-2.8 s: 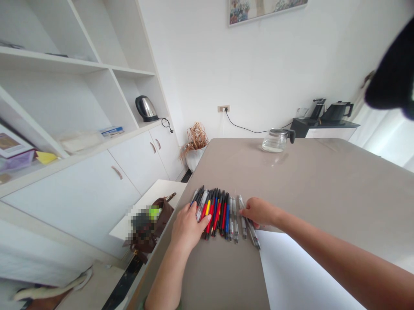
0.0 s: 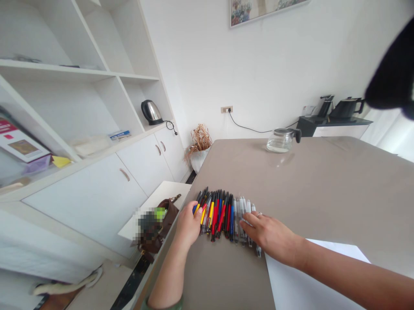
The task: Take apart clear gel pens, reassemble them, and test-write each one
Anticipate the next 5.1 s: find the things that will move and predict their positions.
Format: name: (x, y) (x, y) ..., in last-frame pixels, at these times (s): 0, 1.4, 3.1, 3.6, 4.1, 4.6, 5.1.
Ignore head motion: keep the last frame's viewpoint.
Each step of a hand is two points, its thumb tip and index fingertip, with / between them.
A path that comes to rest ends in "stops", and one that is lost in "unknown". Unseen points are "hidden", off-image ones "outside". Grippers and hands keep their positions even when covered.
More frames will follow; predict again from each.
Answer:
bunch of clear gel pens: (246, 219) (232, 230) (232, 230) (232, 230) (232, 230) (248, 221) (247, 222)
bunch of yellow and blue pens: (204, 213) (199, 218) (193, 213) (195, 213) (197, 208) (206, 207) (206, 208)
left hand: (201, 208)/(199, 202) (193, 211)/(194, 203) (193, 214)/(179, 197) (192, 214)/(178, 196) (195, 212)/(183, 198) (204, 212)/(200, 202) (215, 219)/(205, 200)

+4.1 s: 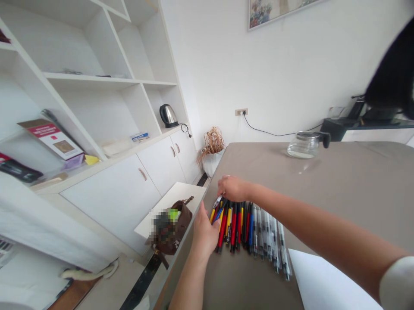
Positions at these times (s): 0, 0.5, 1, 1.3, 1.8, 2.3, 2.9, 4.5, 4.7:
bunch of clear gel pens: (269, 236) (286, 238) (283, 238) (282, 238) (287, 241) (293, 247) (296, 251) stops
bunch of red pens: (232, 226) (232, 226) (232, 226) (232, 226) (232, 226) (232, 226) (232, 226) (247, 234) (247, 233)
bunch of yellow and blue pens: (219, 214) (229, 214) (230, 216) (230, 216) (229, 216) (227, 217) (224, 216) (225, 220) (225, 219)
left hand: (217, 219)/(204, 202) (228, 220)/(222, 208) (242, 229)/(228, 207) (239, 226)/(227, 207) (233, 222)/(225, 208) (230, 222)/(223, 209) (222, 221)/(222, 210) stops
right hand: (225, 197)/(220, 200) (303, 238)/(288, 241) unknown

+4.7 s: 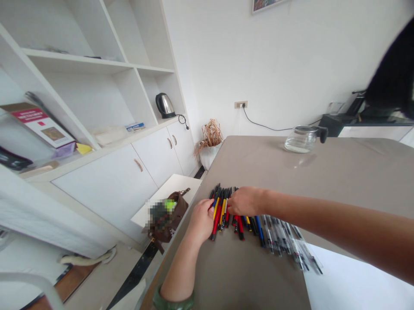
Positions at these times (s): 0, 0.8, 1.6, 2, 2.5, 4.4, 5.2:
bunch of red pens: (239, 222) (234, 220) (227, 212) (231, 212) (224, 220) (214, 218) (208, 226)
bunch of yellow and blue pens: (218, 208) (217, 210) (212, 210) (218, 207) (212, 206) (236, 225) (236, 225)
left hand: (212, 208)/(216, 200) (212, 208)/(216, 200) (212, 209)/(214, 200) (218, 210)/(217, 198) (211, 215)/(215, 197) (193, 194)/(203, 192) (194, 193)/(205, 192)
right hand: (234, 210)/(235, 212) (234, 212)/(235, 214) (233, 209)/(227, 208) (234, 209)/(232, 211) (223, 213)/(222, 214) (213, 212)/(213, 213) (212, 218)/(210, 220)

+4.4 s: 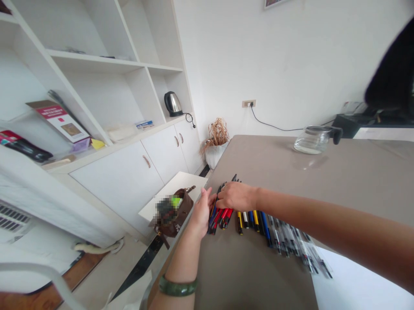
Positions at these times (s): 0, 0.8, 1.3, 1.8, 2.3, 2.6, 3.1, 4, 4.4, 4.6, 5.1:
bunch of red pens: (224, 214) (218, 222) (218, 221) (258, 203) (269, 226) (251, 228) (266, 238) (261, 228) stops
bunch of yellow and blue pens: (250, 220) (250, 220) (250, 220) (250, 220) (237, 207) (234, 200) (241, 202) (244, 203) (239, 208) (239, 208) (241, 212)
left hand: (205, 190)/(213, 189) (206, 189)/(215, 189) (207, 189)/(216, 189) (219, 197)/(221, 192) (223, 202)/(224, 193) (231, 206)/(227, 193) (237, 213)/(237, 206) (242, 213)/(228, 195) (242, 217)/(227, 195) (243, 218)/(227, 196) (253, 222)/(227, 198)
right hand: (224, 208)/(224, 209) (222, 215)/(221, 216) (224, 215)/(221, 217) (262, 207)/(259, 204) (272, 224)/(270, 225) (254, 226)/(254, 228) (270, 237)/(255, 238) (251, 175)/(255, 185) (235, 185)/(240, 192) (225, 184)/(229, 192) (247, 181)/(254, 194)

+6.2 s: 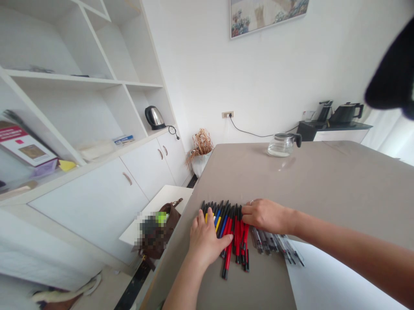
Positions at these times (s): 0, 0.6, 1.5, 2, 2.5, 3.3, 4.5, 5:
bunch of clear gel pens: (270, 239) (270, 239) (247, 231) (239, 229) (239, 231) stops
bunch of red pens: (237, 235) (236, 227) (240, 235) (222, 228) (219, 225) (220, 225) (222, 229) (225, 232)
bunch of yellow and blue pens: (215, 220) (215, 217) (216, 219) (209, 218) (207, 217) (208, 216) hidden (213, 219)
left hand: (231, 235)/(209, 209) (216, 220)/(207, 208) (221, 223)/(207, 210) (220, 226)/(202, 211) (222, 228)/(204, 210) (224, 228)/(203, 208) unknown
right hand: (247, 223)/(251, 227) (226, 286)/(226, 266) unknown

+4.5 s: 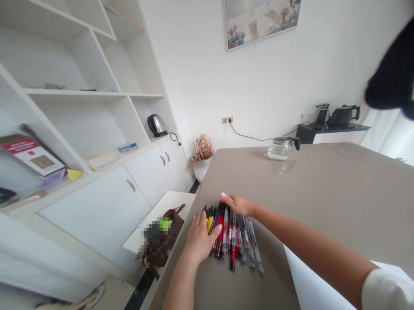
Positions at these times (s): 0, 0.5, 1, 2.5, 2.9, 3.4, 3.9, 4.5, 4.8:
clear gel pen: hidden hidden hidden hidden hidden hidden hidden (408, 280) outside
bunch of clear gel pens: (245, 238) (243, 236) (243, 236) (259, 232) (261, 247) (262, 250) (268, 255) (294, 267) (294, 267)
bunch of yellow and blue pens: hidden (213, 222) (216, 227) (212, 242) stops
right hand: (223, 194)/(221, 205) (280, 200)/(265, 201) outside outside outside outside outside outside outside

